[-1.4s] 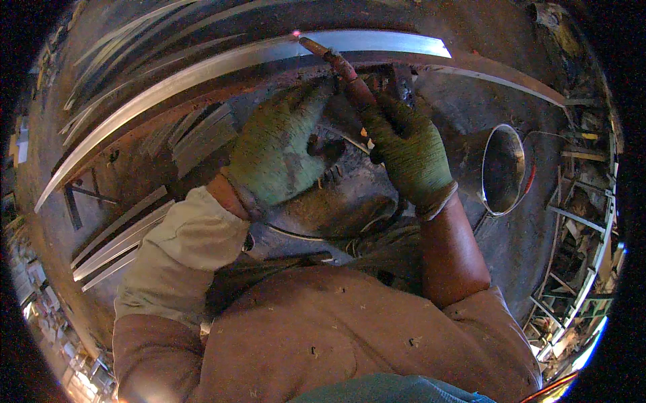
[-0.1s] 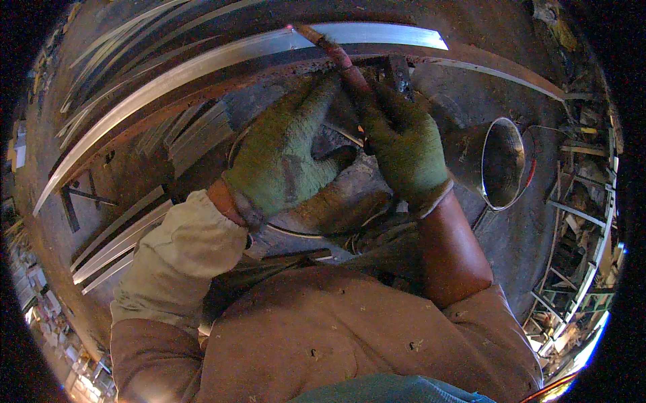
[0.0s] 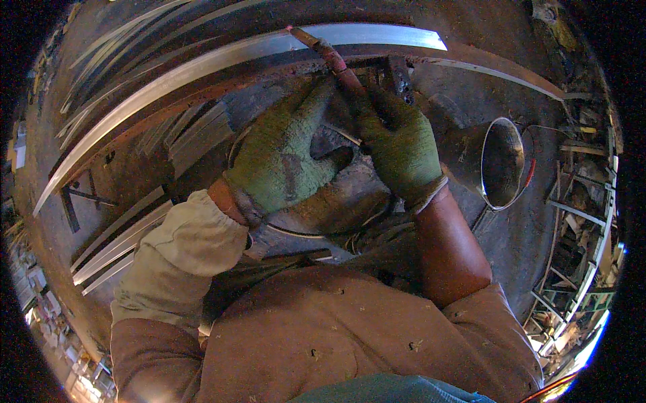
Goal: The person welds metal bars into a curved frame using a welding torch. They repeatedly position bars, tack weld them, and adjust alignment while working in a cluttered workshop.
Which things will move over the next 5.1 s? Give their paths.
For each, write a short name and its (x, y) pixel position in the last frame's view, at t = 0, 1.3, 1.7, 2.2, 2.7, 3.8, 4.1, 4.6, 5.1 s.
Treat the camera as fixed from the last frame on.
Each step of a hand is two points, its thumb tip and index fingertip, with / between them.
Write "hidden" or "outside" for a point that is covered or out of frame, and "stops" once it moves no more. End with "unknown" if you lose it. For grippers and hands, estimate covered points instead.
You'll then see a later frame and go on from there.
left hand: (339, 157)/(333, 82) (339, 153)/(333, 78) (336, 152)/(335, 83) (340, 153)/(341, 78) (341, 158)/(342, 80) (344, 159)/(344, 83) (345, 164)/(343, 103) (346, 160)/(343, 88) (344, 164)/(338, 89)
right hand: (351, 105)/(349, 86) (350, 106)/(344, 90) (352, 108)/(345, 90) (355, 108)/(350, 95) (355, 109)/(349, 94) (355, 115)/(349, 98) (354, 116)/(354, 101) stops

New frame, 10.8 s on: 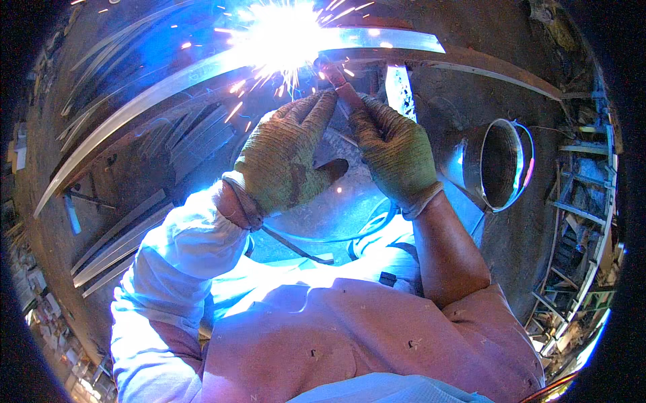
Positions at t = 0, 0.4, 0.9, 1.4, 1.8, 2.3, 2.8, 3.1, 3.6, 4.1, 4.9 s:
welding torch (red electrode holder): (344, 90) (344, 91) (344, 93) (345, 93) (345, 93) (345, 92) (346, 93) (345, 93) (373, 79) (374, 76) (376, 69)
long silver metal bar: (228, 60) (228, 60) (228, 60) (228, 60) (228, 60) (228, 60) (228, 60) (228, 60) (236, 59) (234, 59) (246, 54)
left hand: (339, 165)/(334, 93) (338, 166)/(337, 98) (340, 165)/(342, 89) (338, 170)/(337, 105) (340, 166)/(337, 99) (341, 164)/(338, 105) (340, 166)/(333, 98) (339, 164)/(337, 101) (222, 82)/(217, 41) (204, 80)/(195, 54) (205, 75)/(201, 57)
right hand: (354, 121)/(352, 104) (357, 123)/(355, 107) (356, 124)/(352, 105) (354, 123)/(352, 108) (351, 120)/(347, 102) (358, 124)/(358, 109) (355, 122)/(353, 109) (354, 122)/(349, 108) (372, 100)/(375, 77) (373, 97)/(379, 72) (379, 94)/(376, 77)

